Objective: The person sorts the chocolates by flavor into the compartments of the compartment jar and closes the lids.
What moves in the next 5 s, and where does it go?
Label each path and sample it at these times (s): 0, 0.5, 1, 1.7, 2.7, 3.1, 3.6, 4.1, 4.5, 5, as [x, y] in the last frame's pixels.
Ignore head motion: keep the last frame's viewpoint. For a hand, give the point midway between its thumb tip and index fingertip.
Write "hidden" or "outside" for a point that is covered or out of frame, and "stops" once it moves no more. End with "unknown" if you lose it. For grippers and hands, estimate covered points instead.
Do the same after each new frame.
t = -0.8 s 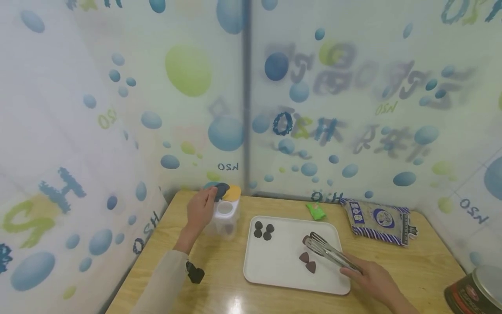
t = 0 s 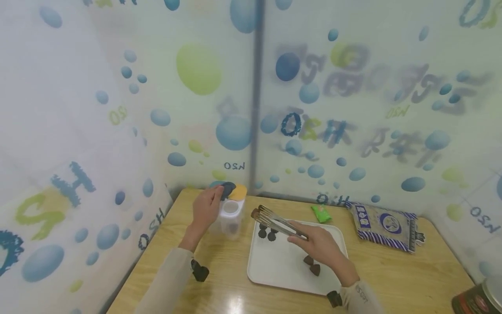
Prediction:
metal tongs: [280, 224] [253, 211] [262, 216] [298, 238] [337, 270] [339, 276] [339, 278] [341, 275] [335, 263] [311, 241]
brown heart-shaped chocolate: [256, 215] [233, 204] hidden hidden hidden hidden hidden hidden hidden hidden
brown heart-shaped chocolate: [315, 270] [315, 270] [315, 270] [315, 270] [315, 270] [315, 270] [316, 265] [318, 260] [311, 246] [289, 227]
right hand: [285, 230] [260, 218] [266, 223] [304, 246] [347, 290] [350, 298] [349, 304] [351, 301] [344, 286] [322, 263]

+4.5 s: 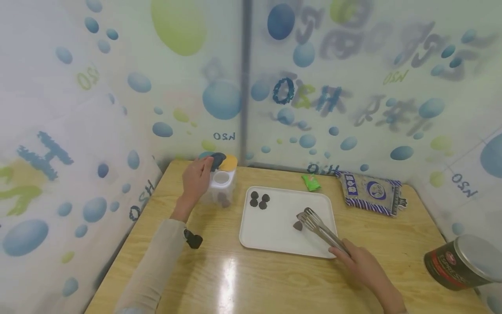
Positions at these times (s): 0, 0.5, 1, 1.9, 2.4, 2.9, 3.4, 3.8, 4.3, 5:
metal tongs: [323, 231] [301, 212] [269, 194] [243, 183] [248, 193] [280, 213] [315, 233] [319, 235] [318, 236] [310, 222]
brown heart-shaped chocolate: [301, 216] [280, 199] [246, 186] [221, 176] hidden hidden hidden hidden hidden hidden
brown heart-shaped chocolate: [298, 226] [298, 226] [298, 226] [298, 226] [298, 226] [298, 226] [298, 226] [298, 226] [300, 224] [290, 210]
right hand: [331, 252] [311, 232] [279, 213] [253, 200] [261, 210] [290, 231] [323, 251] [327, 254] [326, 251] [318, 239]

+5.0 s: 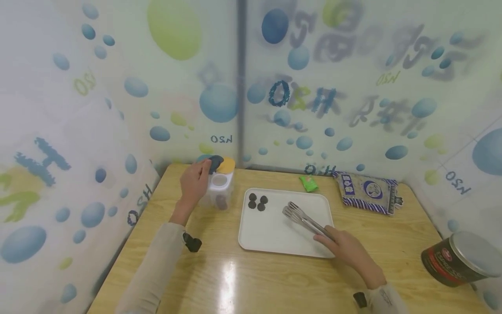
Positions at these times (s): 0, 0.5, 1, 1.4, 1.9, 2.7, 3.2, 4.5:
metal tongs: [308, 222] [280, 201] [251, 184] [239, 182] [238, 183] [297, 197] [343, 218] [371, 255]
brown heart-shaped chocolate: [288, 211] [258, 192] [231, 176] [218, 175] hidden hidden hidden hidden
right hand: [316, 239] [289, 219] [265, 203] [252, 199] [250, 201] [301, 212] [346, 233] [369, 240]

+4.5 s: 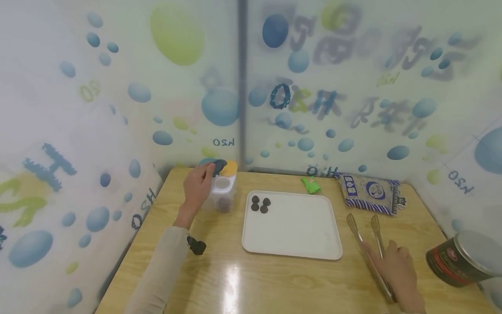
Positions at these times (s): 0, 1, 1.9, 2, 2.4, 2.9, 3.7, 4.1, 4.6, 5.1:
left hand: [208, 170] [214, 173] [208, 172] [205, 175] [213, 188] [216, 186] [214, 185] [213, 184] [208, 177] [205, 171]
right hand: [373, 241] [226, 171] [228, 173] [226, 172] [227, 166] [229, 173] [218, 181] stops

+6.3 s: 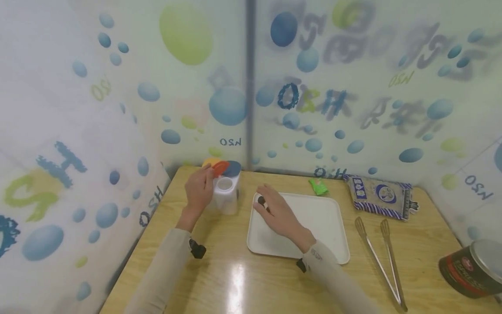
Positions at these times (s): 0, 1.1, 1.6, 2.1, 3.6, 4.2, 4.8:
metal tongs: [384, 262] [382, 258] [382, 258] [384, 245] [290, 220] [287, 221] [287, 214]
dark round chocolate: [270, 210] [270, 210] [270, 210] [270, 210] [270, 210] [269, 208] [268, 199]
right hand: [253, 195] [374, 253] [378, 270] [387, 257] [298, 238] [294, 238] [294, 232]

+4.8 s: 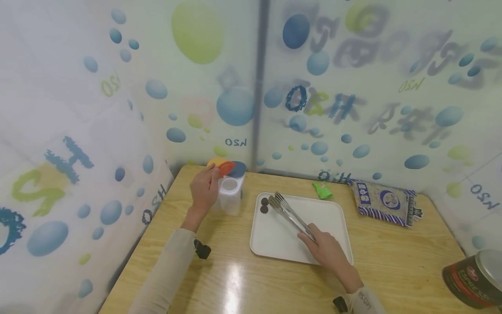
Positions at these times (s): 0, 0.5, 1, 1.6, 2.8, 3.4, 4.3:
metal tongs: [293, 217] [267, 198] [248, 192] [261, 195] [281, 219] stops
dark round chocolate: [273, 201] [245, 182] [228, 178] hidden hidden hidden hidden
right hand: [298, 235] [274, 218] [258, 212] [269, 215] [286, 236] stops

